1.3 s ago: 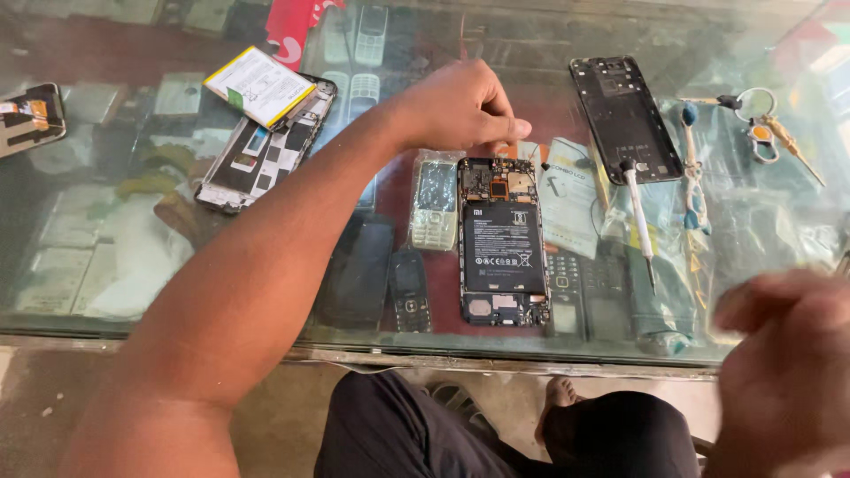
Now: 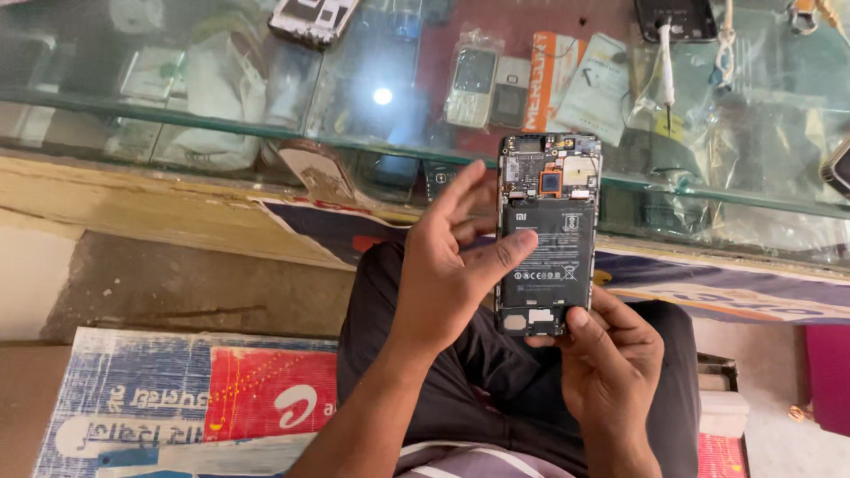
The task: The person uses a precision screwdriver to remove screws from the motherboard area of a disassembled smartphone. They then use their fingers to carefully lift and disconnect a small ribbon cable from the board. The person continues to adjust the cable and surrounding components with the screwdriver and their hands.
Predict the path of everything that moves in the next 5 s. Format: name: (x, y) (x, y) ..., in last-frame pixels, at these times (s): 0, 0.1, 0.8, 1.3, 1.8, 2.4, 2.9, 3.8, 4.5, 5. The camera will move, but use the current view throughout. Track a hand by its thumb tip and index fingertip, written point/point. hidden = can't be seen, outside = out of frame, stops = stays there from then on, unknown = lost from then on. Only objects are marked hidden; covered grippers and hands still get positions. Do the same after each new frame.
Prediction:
opened Mi smartphone with exposed battery and motherboard: (547, 236) (542, 253) (527, 290) (532, 303) (549, 307) (544, 311) (536, 313) (546, 322) (573, 343) (559, 339)
left hand: (524, 237)/(492, 171) (526, 264)/(511, 203) (506, 310)/(500, 255) (505, 323)/(502, 269) (514, 332)/(509, 272) (524, 335)/(521, 279) (524, 330)/(524, 315) (537, 343)/(527, 328) (533, 354)/(514, 301) (520, 327)/(512, 315)
right hand: (580, 313)/(568, 282) (576, 329)/(565, 295) (546, 360)/(551, 323) (548, 372)/(557, 334) (552, 365)/(554, 347) (551, 368)/(558, 341) (545, 366)/(553, 339) (549, 370)/(558, 344) (552, 368)/(559, 349) (545, 361)/(554, 342)

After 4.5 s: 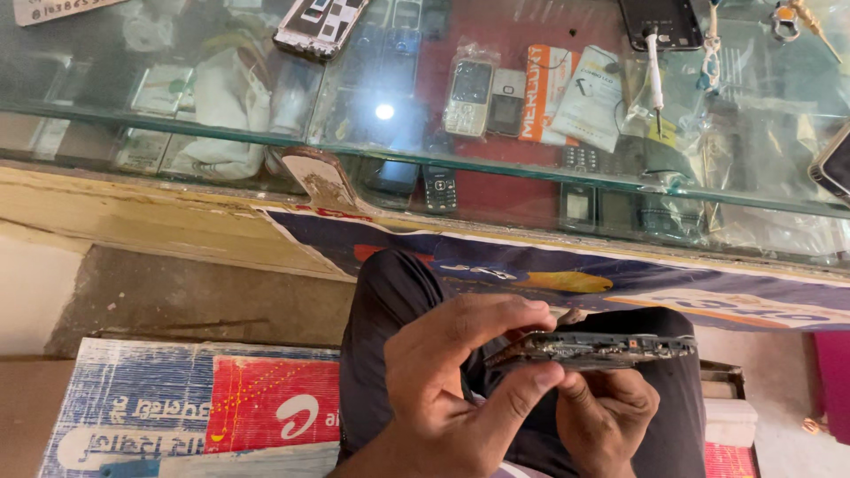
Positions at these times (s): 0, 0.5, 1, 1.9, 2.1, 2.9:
opened Mi smartphone with exposed battery and motherboard: (594, 352) (578, 347) (564, 349) (541, 321) (535, 318) (530, 317)
left hand: (559, 370)/(536, 312) (542, 339)/(534, 327) (536, 335)/(535, 318) (521, 353)/(523, 328) (521, 352)/(523, 327) (512, 347)/(516, 321)
right hand: (567, 376)/(574, 355) (560, 368)/(568, 348) (549, 371)/(564, 343) (550, 371)/(563, 341) (559, 373)/(561, 339) (676, 199)/(696, 157)

